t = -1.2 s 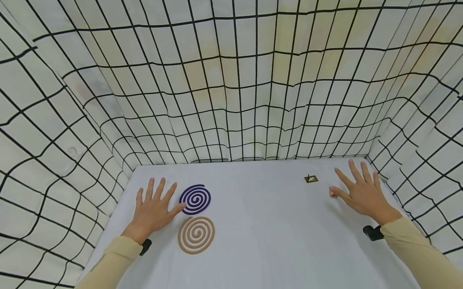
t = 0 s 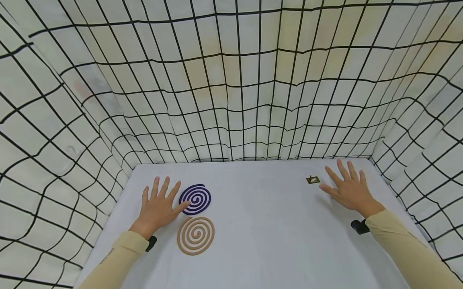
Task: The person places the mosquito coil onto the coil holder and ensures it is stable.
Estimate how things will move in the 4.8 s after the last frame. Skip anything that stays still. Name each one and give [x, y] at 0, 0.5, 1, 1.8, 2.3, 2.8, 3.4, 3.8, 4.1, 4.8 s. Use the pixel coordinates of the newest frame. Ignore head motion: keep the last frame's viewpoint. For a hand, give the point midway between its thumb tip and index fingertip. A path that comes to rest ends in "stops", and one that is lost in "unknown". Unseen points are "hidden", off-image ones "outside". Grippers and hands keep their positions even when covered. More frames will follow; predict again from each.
dark gold metal coil holder: [313, 180] [313, 180] [313, 180] [313, 180] [312, 180] [311, 180] [310, 181] [308, 181] [306, 181] [299, 185]
right hand: [313, 177] [308, 178] [303, 182] [301, 185] [299, 187] [298, 187] [298, 187] [296, 188] [294, 189] [288, 191]

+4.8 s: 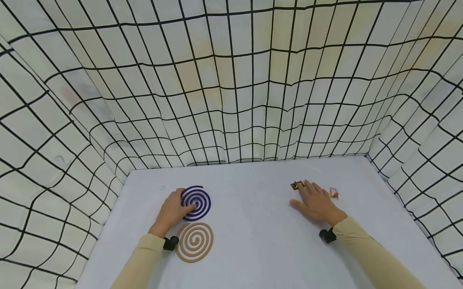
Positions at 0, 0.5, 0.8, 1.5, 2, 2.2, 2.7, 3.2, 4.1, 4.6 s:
purple mosquito coil: [195, 203] [196, 202] [196, 203] [196, 199] [206, 194] [210, 193] [217, 191] [226, 191] [237, 192] [243, 190]
dark gold metal coil holder: [297, 185] [293, 187] [292, 187] [287, 190] [285, 190] stops
left hand: [181, 197] [181, 195] [182, 194] [185, 189] [193, 187] [198, 188] [207, 188] [216, 187] [228, 187] [234, 185]
right hand: [286, 192] [281, 193] [280, 194] [275, 197] [273, 198] unknown

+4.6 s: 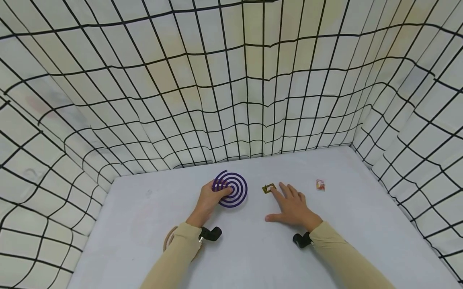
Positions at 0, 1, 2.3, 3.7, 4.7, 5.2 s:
purple mosquito coil: [230, 189] [242, 186] [253, 186] [259, 185] stops
left hand: [221, 185] [233, 181] [244, 180] [249, 179] stops

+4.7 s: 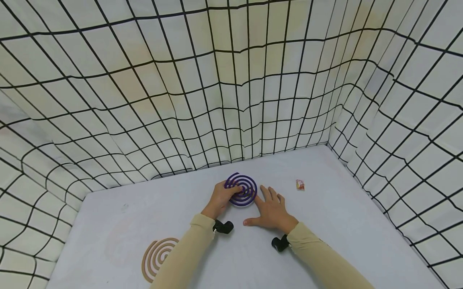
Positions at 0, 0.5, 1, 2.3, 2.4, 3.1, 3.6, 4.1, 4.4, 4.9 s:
left hand: [231, 184] [232, 185] [233, 186] [230, 184] [229, 184] [221, 183] [216, 182] [205, 184] [204, 186] [197, 192]
right hand: [240, 206] [240, 207] [240, 207] [241, 206] [241, 205] [248, 201] [254, 196] [263, 185] [267, 181] [278, 176]

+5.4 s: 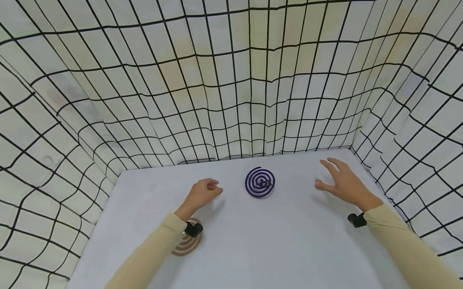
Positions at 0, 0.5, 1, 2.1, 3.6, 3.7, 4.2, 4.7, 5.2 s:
tan mosquito coil: [184, 237] [184, 237] [184, 237] [184, 237] [181, 237] [182, 237] [181, 237] [180, 234] [184, 226]
red and silver coil holder: [318, 184] [318, 184] [318, 184] [320, 185] [326, 190] stops
left hand: [211, 186] [195, 192] [181, 205] [176, 220] [174, 224] [174, 225] [174, 226] [173, 221] [174, 215]
right hand: [308, 173] [319, 177] [317, 185] [310, 190] [319, 197] [319, 198] [318, 200] [317, 201] [315, 203]

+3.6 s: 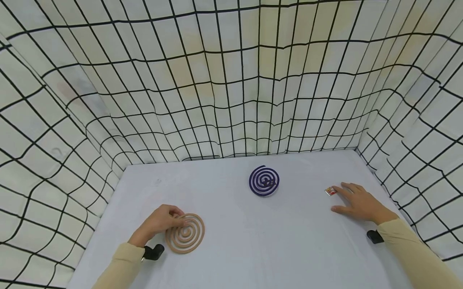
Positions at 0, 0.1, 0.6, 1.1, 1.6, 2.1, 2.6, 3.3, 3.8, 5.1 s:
tan mosquito coil: [185, 233] [185, 233] [185, 233] [184, 230] [188, 222] [196, 219] [205, 217] [216, 215] [225, 215] [238, 215]
red and silver coil holder: [331, 191] [331, 191] [331, 192] [331, 192] [330, 194] [328, 194] [326, 196] [317, 198] [313, 200] [303, 202]
left hand: [178, 220] [178, 221] [178, 221] [177, 217] [179, 211] [185, 209] [194, 208] [205, 207] [213, 207] [227, 207]
right hand: [323, 198] [323, 198] [322, 201] [321, 202] [319, 204] [317, 204] [314, 205] [307, 207] [302, 209] [293, 211]

